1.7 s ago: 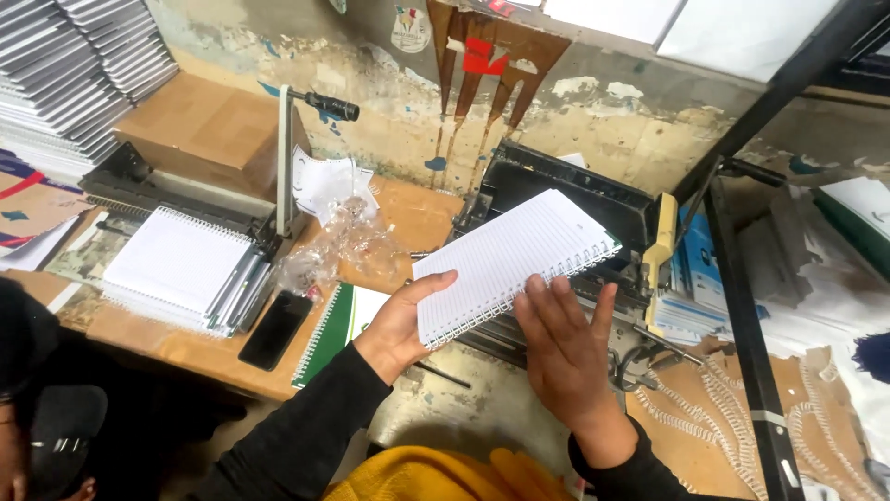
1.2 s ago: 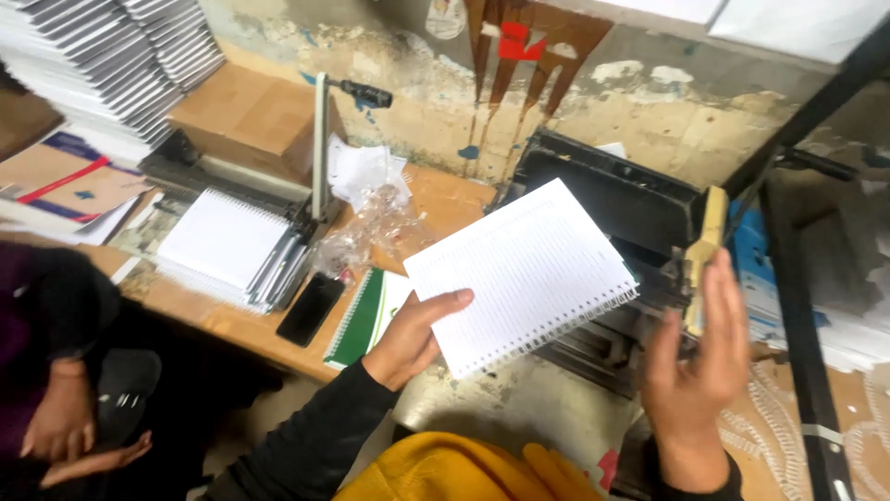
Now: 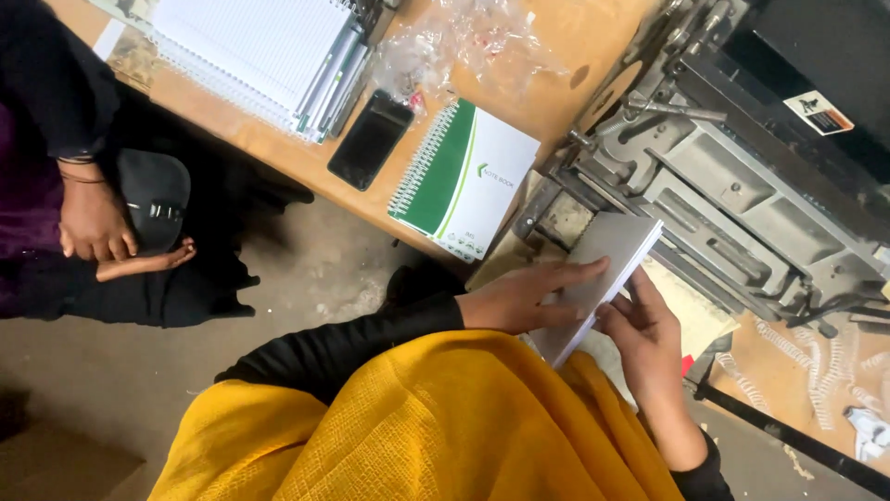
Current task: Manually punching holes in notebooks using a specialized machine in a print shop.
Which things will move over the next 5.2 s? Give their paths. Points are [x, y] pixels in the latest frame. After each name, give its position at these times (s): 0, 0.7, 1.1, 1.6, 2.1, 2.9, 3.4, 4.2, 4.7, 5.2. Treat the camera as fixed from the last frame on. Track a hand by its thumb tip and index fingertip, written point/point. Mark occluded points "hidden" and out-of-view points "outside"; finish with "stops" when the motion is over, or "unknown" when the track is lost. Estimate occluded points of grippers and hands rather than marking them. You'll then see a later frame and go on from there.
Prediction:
spiral notebook with green and white cover: [598, 285] [583, 284] [601, 277] [545, 231] [486, 190] [466, 198] stops
spiral notebook with green and white cover: [250, 39] [250, 39] [250, 39] [250, 39] [250, 39] [266, 20] [241, 16] [315, 101] [681, 176] outside
left hand: [590, 311]/[612, 264] [505, 241]/[508, 244] [530, 239]/[554, 228] [518, 290]/[524, 234] [437, 185]/[424, 153] [190, 24]/outside [160, 33]/[113, 6] [330, 189]/[310, 157] [646, 276]/[665, 197] [859, 145]/[874, 116]
right hand: [600, 312]/[622, 254] [648, 306]/[648, 316] [732, 287]/[691, 288] [579, 233]/[567, 226] [498, 206]/[522, 178] [342, 76]/[358, 43] [298, 3]/[332, 4] [415, 215]/[437, 153] [823, 267]/[832, 226] outside

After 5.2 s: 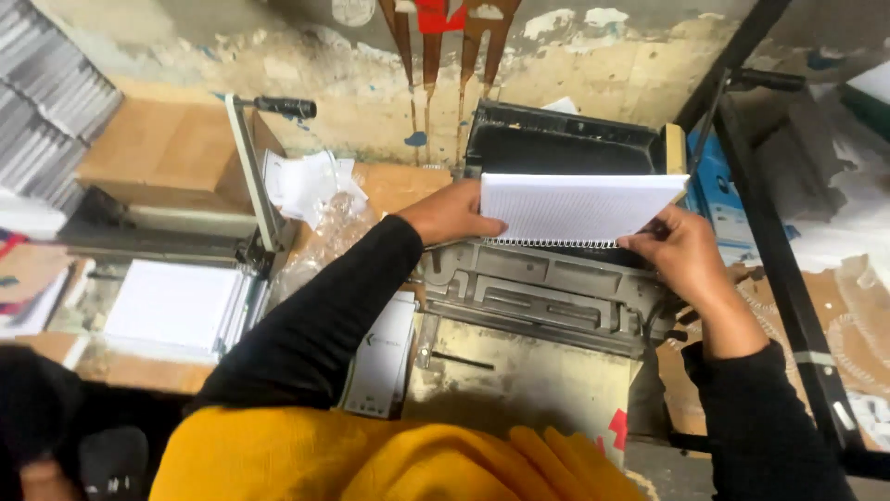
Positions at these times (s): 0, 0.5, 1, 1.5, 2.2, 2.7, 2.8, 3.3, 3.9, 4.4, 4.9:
spiral notebook with green and white cover: [577, 209] [575, 225] [569, 214] [572, 223] [572, 215] [569, 221] [571, 221] [570, 217] [573, 211] [538, 133] [515, 203]
black binding machine lever handle: [768, 79] [768, 79] [750, 57] [817, 89] [835, 243] [849, 101] [864, 136] [835, 248] [757, 63] [769, 69] [769, 69]
left hand: [504, 230]/[514, 210] [509, 235]/[522, 216] [519, 217]/[528, 210] [517, 229]/[517, 207] [518, 225]/[526, 218] [517, 226]/[520, 215] [518, 226]/[520, 216] [521, 223]/[521, 218] [523, 219]/[501, 222] [494, 152]/[500, 135] [450, 209]/[472, 207]
right hand: [622, 241]/[627, 227] [617, 256]/[612, 238] [705, 63]/[722, 39] [784, 84]/[780, 77] [764, 246]/[781, 243] [796, 99]/[795, 100] [802, 131]/[807, 142] [755, 250]/[777, 239] [723, 72]/[743, 48] [692, 96]/[707, 59] [619, 215]/[607, 213]

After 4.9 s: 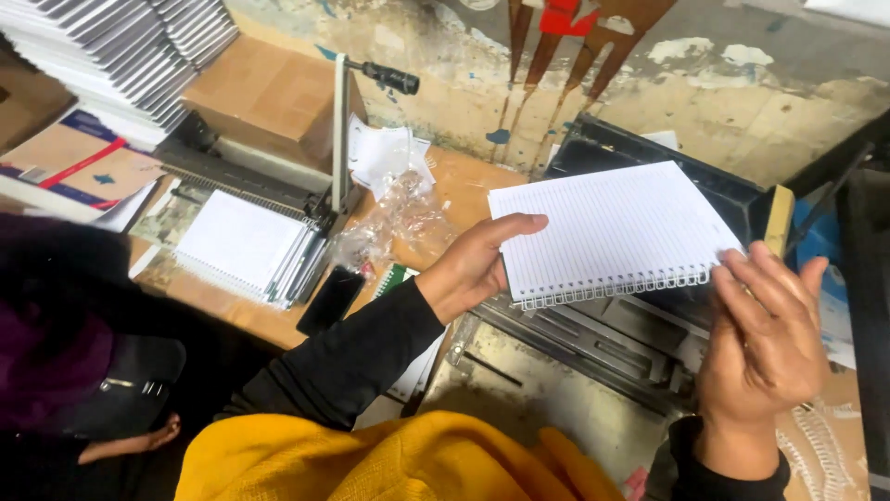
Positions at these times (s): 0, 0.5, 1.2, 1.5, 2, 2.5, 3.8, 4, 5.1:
spiral notebook with green and white cover: [612, 234] [569, 254] [580, 272] [583, 283] [571, 301] [542, 326] [499, 409] [494, 402] [487, 397]
left hand: [543, 221]/[561, 224] [508, 243]/[527, 240] [515, 260]/[526, 259] [516, 269]/[531, 269] [504, 285]/[513, 288] [502, 338]/[511, 306] [502, 445]/[512, 367] [493, 440]/[507, 366] [484, 435]/[492, 369]
right hand: [729, 281]/[717, 275] [615, 297]/[611, 301] [508, 334]/[504, 333] [527, 348]/[514, 341] [711, 360]/[683, 345] [710, 417]/[705, 407] [512, 431]/[527, 382] [506, 425]/[523, 380] [491, 422]/[508, 377]

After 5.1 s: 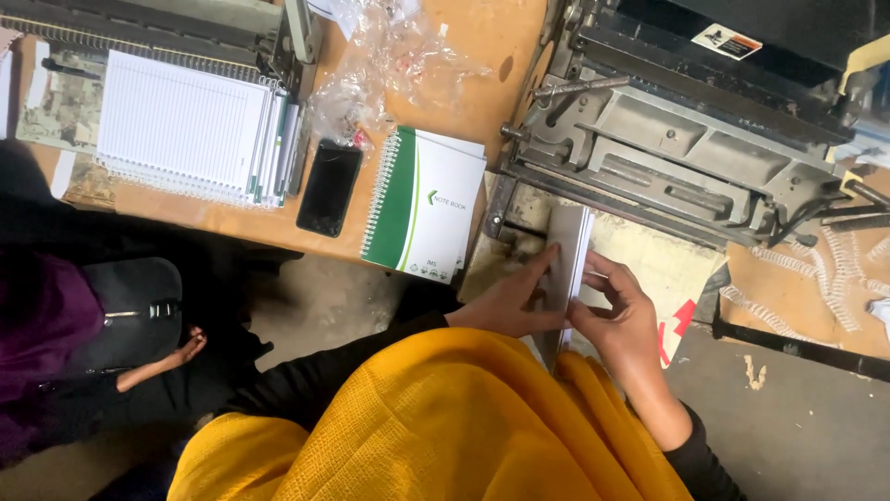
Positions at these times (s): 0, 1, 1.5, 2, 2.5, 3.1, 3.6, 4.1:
spiral notebook with green and white cover: [565, 283] [586, 281] [486, 241] [444, 202] [430, 205] [431, 213] stops
left hand: [569, 324]/[554, 246] [569, 259]/[557, 216] [447, 257]/[439, 221] [393, 217]/[373, 185] [313, 228]/[289, 210] [261, 230]/[261, 224] [173, 197]/[155, 186] [161, 180]/[157, 188]
right hand: [571, 307]/[583, 255] [630, 245]/[611, 230] [513, 228]/[527, 212] [473, 227]/[483, 187] [449, 262]/[439, 243] [446, 275]/[439, 241] [271, 174]/[257, 126] [261, 136]/[223, 96]

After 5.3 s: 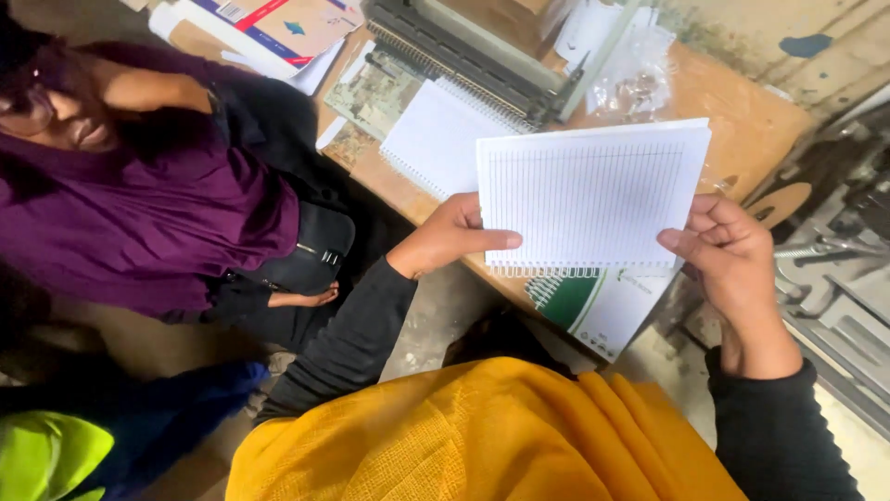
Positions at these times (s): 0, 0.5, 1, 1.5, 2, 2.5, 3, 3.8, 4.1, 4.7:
spiral notebook with green and white cover: [587, 199] outside outside outside outside outside outside outside outside outside
left hand: [513, 241]/[531, 215] [818, 341]/[841, 318] outside outside outside outside outside outside outside outside
right hand: [664, 237]/[673, 211] outside outside outside outside outside outside outside outside outside

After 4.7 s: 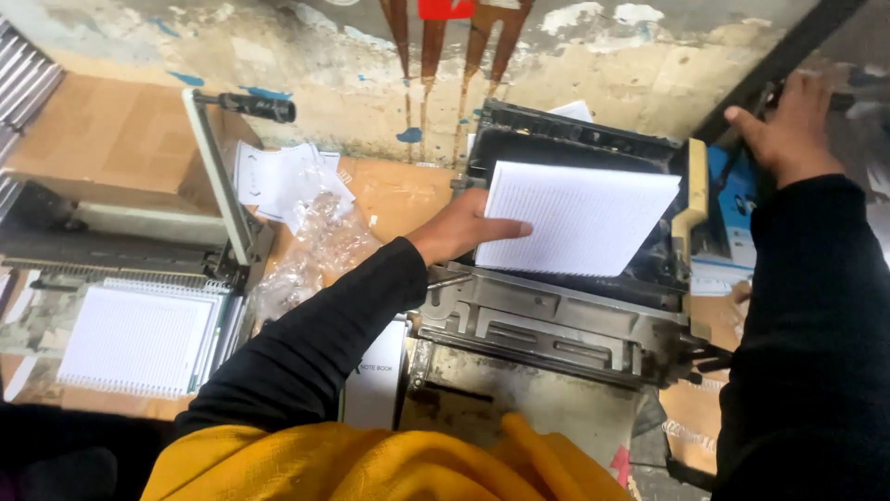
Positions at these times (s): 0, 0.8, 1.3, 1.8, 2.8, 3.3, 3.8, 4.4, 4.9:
spiral notebook with green and white cover: [576, 218] [487, 261] [497, 330] [496, 370] [496, 420] [482, 438] [458, 428] [465, 424] [442, 389]
black binding machine lever handle: [814, 100] [798, 142] [798, 142] [798, 142] hidden hidden hidden hidden hidden
left hand: [527, 226]/[537, 206] [427, 265]/[449, 247] [435, 320]/[451, 303] [430, 364]/[452, 341] [468, 489]/[458, 432] [439, 499]/[471, 448] [461, 466]/[465, 395] [368, 426]/[376, 404] [365, 434]/[352, 392]
right hand: [733, 116]/[790, 65] [583, 309]/[565, 304] [460, 457]/[438, 448] [557, 479]/[537, 461] outside/[576, 437] [493, 454]/[509, 392] [471, 452]/[479, 390] [572, 423]/[577, 415] [454, 353]/[445, 355]

